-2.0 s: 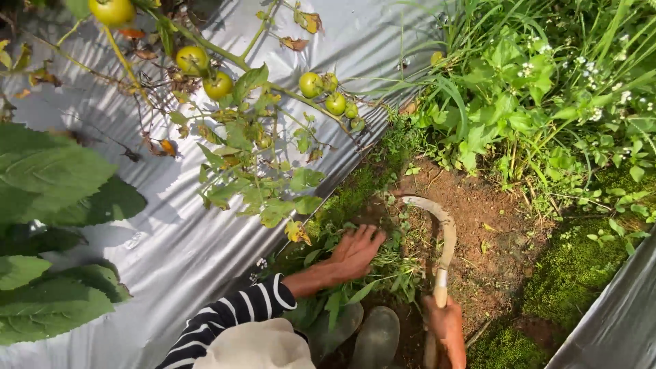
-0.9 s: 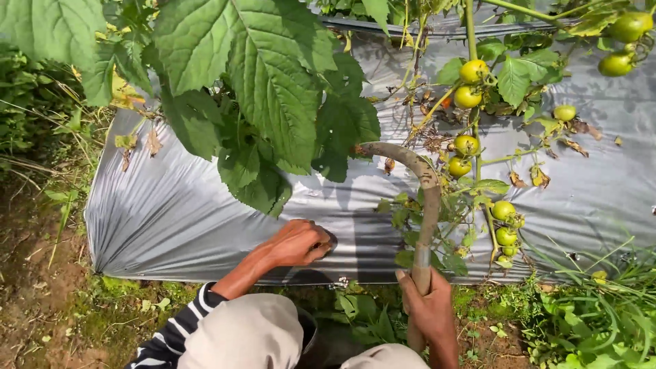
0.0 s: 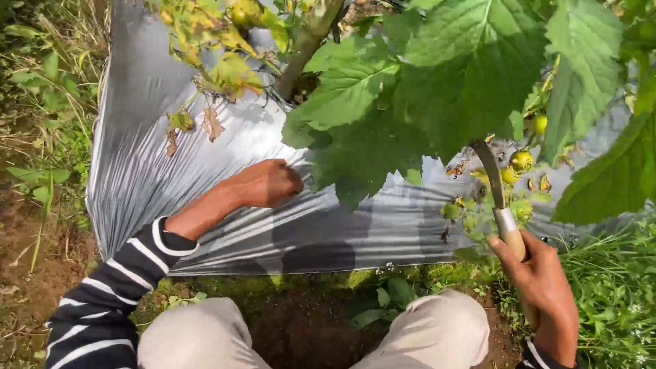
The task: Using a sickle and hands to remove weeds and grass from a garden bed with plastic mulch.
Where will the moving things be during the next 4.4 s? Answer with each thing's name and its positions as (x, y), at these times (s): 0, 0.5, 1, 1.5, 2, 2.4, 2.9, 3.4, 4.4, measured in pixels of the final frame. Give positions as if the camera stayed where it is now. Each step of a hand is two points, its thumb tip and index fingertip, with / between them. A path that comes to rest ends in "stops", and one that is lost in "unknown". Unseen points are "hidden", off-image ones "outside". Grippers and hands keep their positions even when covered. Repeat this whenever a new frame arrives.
sickle with wooden handle: (501, 210) (477, 247) (436, 229) (409, 261) (302, 188) (300, 191) (310, 211) (323, 197) (296, 179)
left hand: (295, 192)/(286, 196) (304, 149)/(292, 104) (301, 170)/(288, 169) (277, 179)/(279, 175) (235, 207)/(255, 148) (239, 206)/(252, 145) (235, 186)/(235, 121) (239, 199)/(236, 122) (241, 201)/(240, 125)
right hand: (491, 243)/(498, 254) (463, 250)/(471, 263) (412, 257)/(413, 270) (372, 291)/(361, 290) (276, 210)/(277, 215) (270, 209)/(264, 216) (291, 222)/(274, 221) (309, 214)/(291, 212) (300, 174)/(280, 195)

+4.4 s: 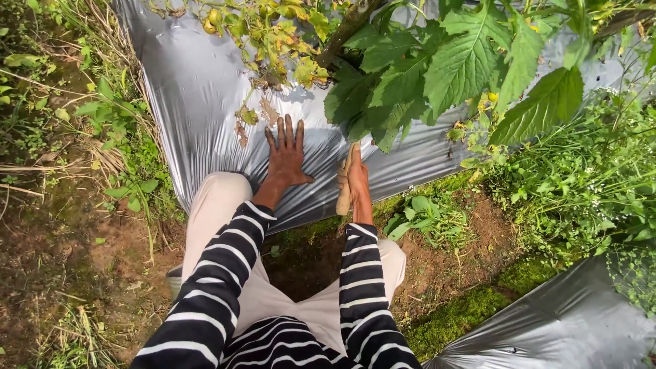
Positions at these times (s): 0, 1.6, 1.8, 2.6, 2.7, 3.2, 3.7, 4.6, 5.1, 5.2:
sickle with wooden handle: (354, 152) (356, 168) (343, 164) (348, 166) (339, 202) (444, 227) (412, 294) (387, 293) (407, 332) (402, 327)
large broad-leaved weed: (436, 72) (402, 73) (332, 68) (246, 97) (241, 118) (328, 187) (342, 230) (373, 230) stops
left hand: (311, 179)/(300, 120) (377, 90)/(375, 95) (356, 58)/(377, 58) (343, 92)/(346, 84) (332, 106)/(333, 95) (361, 192)/(360, 184) (371, 249)/(371, 235) (374, 236)/(373, 233) (367, 259)/(385, 237) (352, 256)/(374, 231)
right hand: (356, 147)/(343, 167) (359, 162)/(342, 181) (342, 159)/(330, 173) (345, 173)/(329, 190) (341, 202)/(325, 221) (433, 249)/(419, 264) (390, 305)/(388, 309) (374, 308)/(373, 314) (379, 331)/(377, 335) (377, 327)/(375, 333)

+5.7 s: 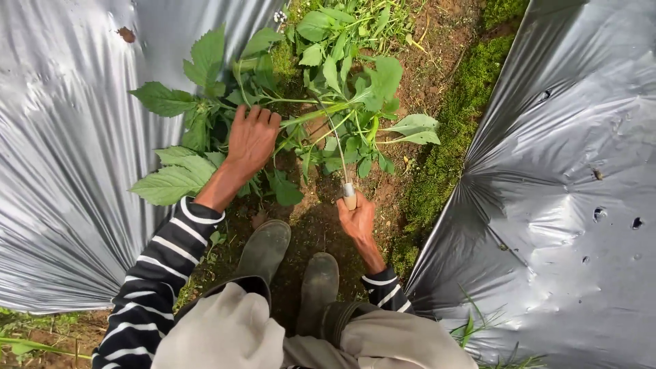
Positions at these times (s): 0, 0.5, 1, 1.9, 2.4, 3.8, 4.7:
sickle with wooden handle: (344, 174) (355, 183) (399, 187) (304, 68) outside outside outside
large broad-leaved weed: (282, 118) (305, 104) (335, 108) (323, 56) stops
left hand: (274, 126)/(271, 124) (290, 113)/(292, 100) (318, 135)/(315, 86) (64, 68)/(16, 39) (26, 39)/outside outside outside
right hand: (341, 203)/(345, 207) (339, 216)/(343, 223) (364, 208)/(362, 213) (306, 113)/(315, 117) outside/(154, 7) outside/(20, 36) outside/(37, 43)

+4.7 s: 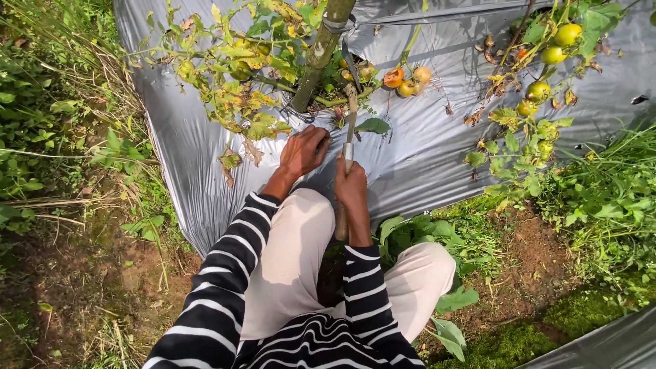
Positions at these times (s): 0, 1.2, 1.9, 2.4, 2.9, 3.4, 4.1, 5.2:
sickle with wooden handle: (350, 141) (348, 147) (384, 167) (390, 174) (389, 176) (395, 176) (429, 170) (426, 113)
small leafy weed: hidden hidden hidden hidden (348, 105) (344, 141) (351, 163) (340, 153)
left hand: (330, 140)/(328, 139) (330, 138)/(327, 137) (327, 111)/(329, 91) (327, 93)/(328, 90) (350, 98)/(341, 110) (362, 195)/(350, 195) (334, 140)/(337, 131) (333, 129)/(330, 131)
right hand: (341, 156)/(340, 172) (341, 162)/(340, 176) (369, 183)/(367, 197) (374, 188)/(371, 200) (373, 191)/(370, 206) (379, 191)/(373, 206) (417, 175)/(398, 180) (363, 105)/(364, 103)

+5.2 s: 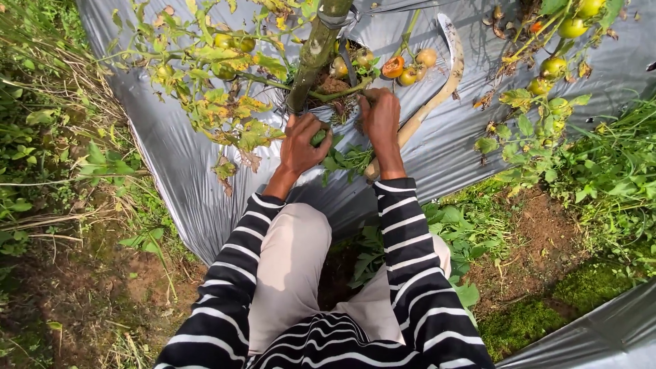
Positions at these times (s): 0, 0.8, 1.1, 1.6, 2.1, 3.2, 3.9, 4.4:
right hand: (361, 99)/(362, 96) (364, 74)/(366, 79) (365, 74)/(362, 79) (360, 74)/(364, 83) (363, 75)/(360, 79) (330, 92)/(333, 83) (319, 83)/(330, 83) (324, 74)/(323, 75)

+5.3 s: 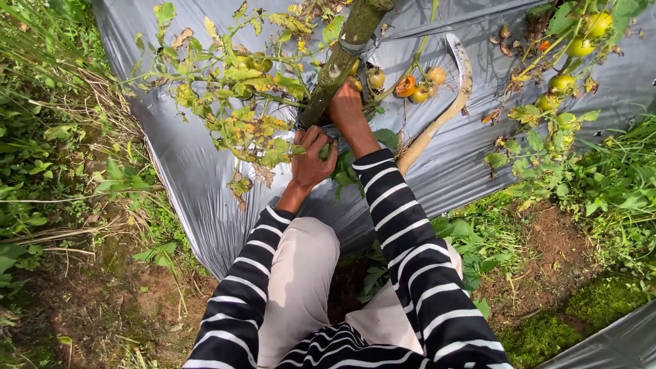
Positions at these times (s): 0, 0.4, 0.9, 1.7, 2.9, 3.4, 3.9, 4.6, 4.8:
small leafy weed: (344, 169) (344, 169) (344, 169) (344, 169) (344, 169) (344, 169) (355, 177) (361, 205) (366, 216)
left hand: (335, 138)/(332, 146) (336, 141)/(329, 147) (336, 140)/(331, 147) (334, 142)/(330, 150) (334, 140)/(331, 145) (335, 142)/(331, 147) (334, 142)/(331, 151) (364, 208)/(351, 188) (356, 196)/(347, 196)
right hand: (330, 102)/(341, 89) (334, 88)/(342, 71) (325, 97)/(333, 75) (378, 126)/(385, 112) (339, 101)/(348, 82) (366, 122)/(371, 113) (369, 153)/(368, 146) (371, 221)/(365, 214) (379, 239)/(380, 240)

